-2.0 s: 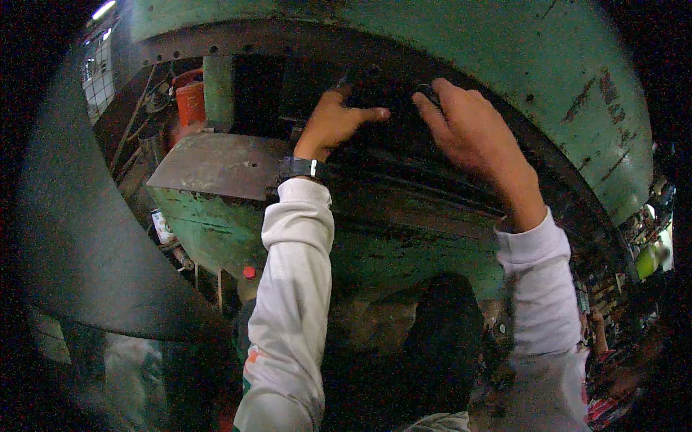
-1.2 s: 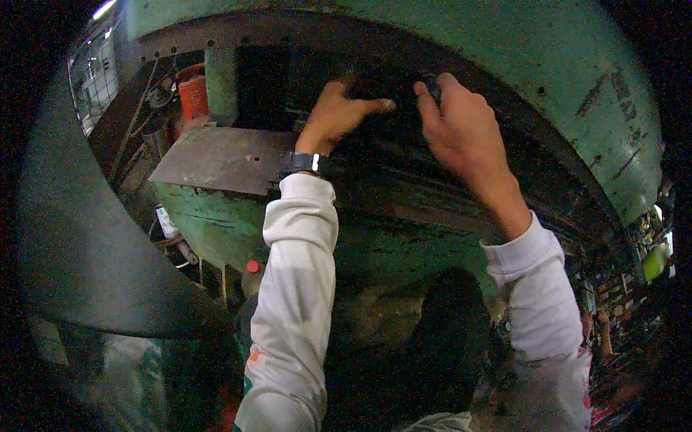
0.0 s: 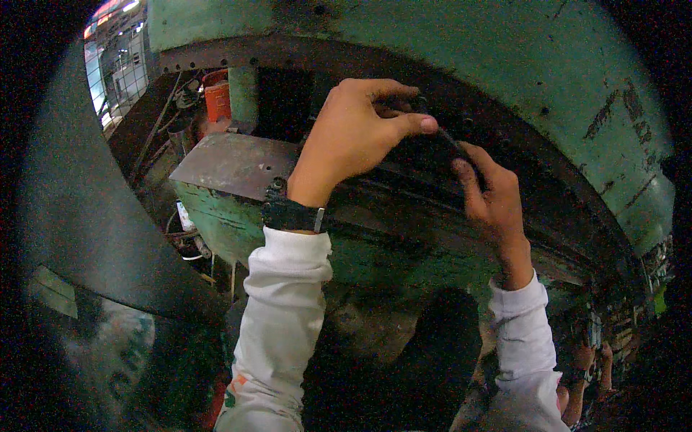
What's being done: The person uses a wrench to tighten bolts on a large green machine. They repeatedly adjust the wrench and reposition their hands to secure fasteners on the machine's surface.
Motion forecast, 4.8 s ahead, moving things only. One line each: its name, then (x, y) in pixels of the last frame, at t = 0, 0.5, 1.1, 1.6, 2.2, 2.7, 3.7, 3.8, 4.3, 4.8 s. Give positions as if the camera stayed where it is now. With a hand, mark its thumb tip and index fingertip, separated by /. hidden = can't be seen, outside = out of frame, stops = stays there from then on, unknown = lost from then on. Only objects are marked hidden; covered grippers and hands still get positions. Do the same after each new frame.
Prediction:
black L-shaped hex wrench: (454, 145) (458, 147) (494, 79) (433, 109) (438, 227) (508, 177) (491, 114) (490, 111) (486, 102) (461, 291)
left hand: (434, 126)/(412, 98) (430, 122)/(409, 97) (420, 167)/(384, 149) (263, 83)/(259, 91) (400, 116)/(356, 93) (385, 113)/(338, 91) (392, 117)/(353, 92) (391, 116)/(353, 91) (370, 104)/(347, 91) (202, 101)/(207, 96)
right hand: (462, 159)/(461, 154) (549, 186)/(516, 161) unknown

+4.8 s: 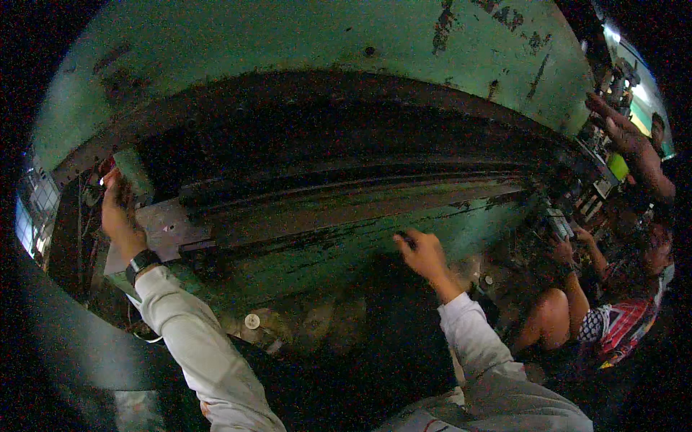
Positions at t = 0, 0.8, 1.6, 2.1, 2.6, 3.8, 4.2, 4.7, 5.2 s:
black L-shaped hex wrench: (408, 240) (450, 266) (464, 264) (467, 266) (464, 269) stops
left hand: (115, 181)/(117, 174) (111, 189)/(117, 182) (113, 208)/(115, 208) (115, 208)/(118, 210) (116, 210)/(117, 212) (114, 211)/(119, 212) (116, 209)/(122, 211) stops
right hand: (398, 244)/(406, 237) (447, 267)/(456, 257) (463, 267)/(467, 257) (467, 269)/(469, 261) (463, 271)/(465, 265) (457, 272)/(460, 263) (461, 270)/(464, 263) (457, 268)/(463, 263) (454, 266)/(461, 262)

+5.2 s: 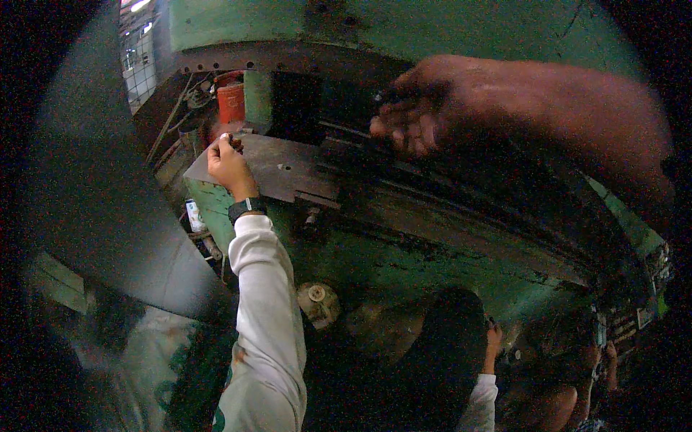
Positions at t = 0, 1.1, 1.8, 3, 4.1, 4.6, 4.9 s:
black L-shaped hex wrench: (492, 324) (446, 307) (373, 96) hidden (338, 110) stops
left hand: (221, 133)/(226, 136) (408, 102)/(375, 108) (382, 72)/(368, 75) (384, 103)/(366, 92) (369, 92)/(361, 81) (369, 84)/(363, 73) (367, 83)/(360, 73)
right hand: (489, 318)/(495, 318) (434, 303)/(442, 297) (370, 87)/(366, 98) (336, 93)/(349, 96) (318, 119)/(306, 125) (311, 115)/(298, 128) (312, 115)/(300, 131)

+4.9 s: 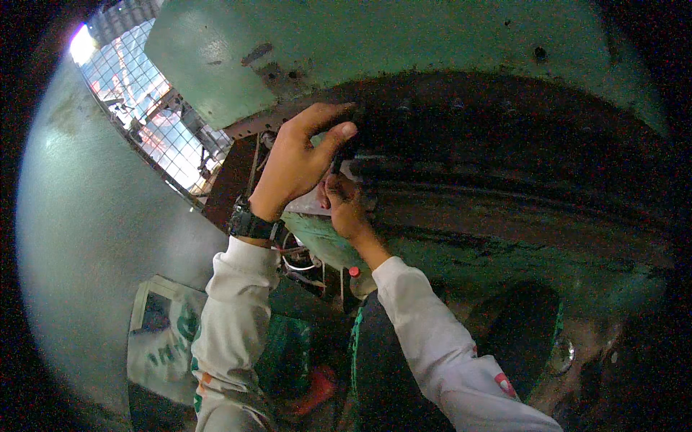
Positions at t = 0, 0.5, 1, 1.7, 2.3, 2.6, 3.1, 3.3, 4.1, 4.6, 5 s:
black L-shaped hex wrench: (338, 162) (403, 158) (331, 87) (325, 86) (363, 97) (358, 96) (364, 96) (380, 81) (257, 231) (468, 378) (457, 383)
left hand: (350, 129)/(345, 113) (347, 135)/(341, 130) (328, 135)/(339, 148) (323, 136)/(342, 147) (336, 144)/(342, 147) (337, 143)/(343, 149) (337, 139)/(344, 142) (335, 141)/(343, 143) (353, 149)/(348, 141) (412, 147)/(400, 125) (410, 142)/(401, 128)
right hand: (324, 178)/(322, 195) (428, 173)/(440, 177) (340, 25)/(316, 12) (339, 28)/(309, 22) (408, 44)/(378, 29) (394, 41)/(361, 25) (397, 71)/(359, 58) (370, 111)/(356, 105) (330, 228)/(262, 217) (466, 381)/(455, 366) (459, 390)/(451, 374)

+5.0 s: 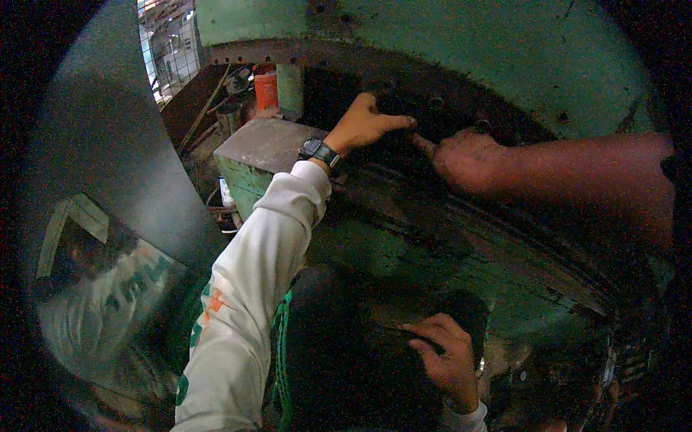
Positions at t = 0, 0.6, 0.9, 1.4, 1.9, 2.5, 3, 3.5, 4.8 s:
black L-shaped hex wrench: (414, 336) (421, 327) (424, 328) (417, 336) (428, 336) (439, 159) (547, 133) (558, 112) (402, 107)
left hand: (413, 122)/(405, 110) (404, 119)/(404, 109) (397, 120)/(396, 112) (415, 127)/(397, 106) (411, 131)/(393, 110) (410, 128)/(391, 109) (395, 142)/(387, 132) (435, 128)/(409, 109) (316, 83)/(353, 77)
right hand: (414, 344)/(410, 326) (420, 336)/(423, 321) (423, 337)/(428, 322) (416, 346)/(421, 332) (415, 333)/(418, 320) (423, 150)/(433, 152) (487, 144)/(491, 131) (500, 137)/(504, 127) (429, 157)/(424, 131)

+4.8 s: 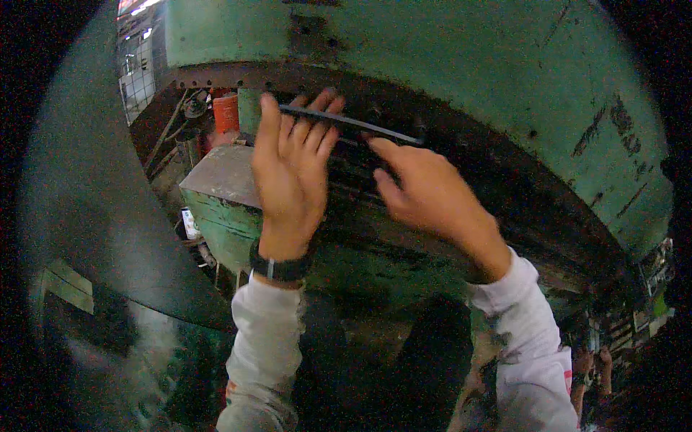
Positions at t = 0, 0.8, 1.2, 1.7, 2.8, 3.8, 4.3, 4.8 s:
black L-shaped hex wrench: (351, 122) (416, 74) (449, 54) (470, 94) (448, 296) (503, 299) (466, 311) (406, 311)
left hand: (261, 105)/(300, 94) outside/(444, 7) (468, 111)/(434, 71) (453, 141)/(447, 115) (392, 110)/(361, 96) (441, 259)/(416, 265) (405, 309)/(404, 310) (388, 295)/(385, 294)
right hand: (382, 172)/(376, 145) (547, 77)/(549, 50) outside outside (439, 302)/(436, 303) (494, 304)/(472, 310) (499, 303)/(481, 300) (424, 328)/(413, 324)

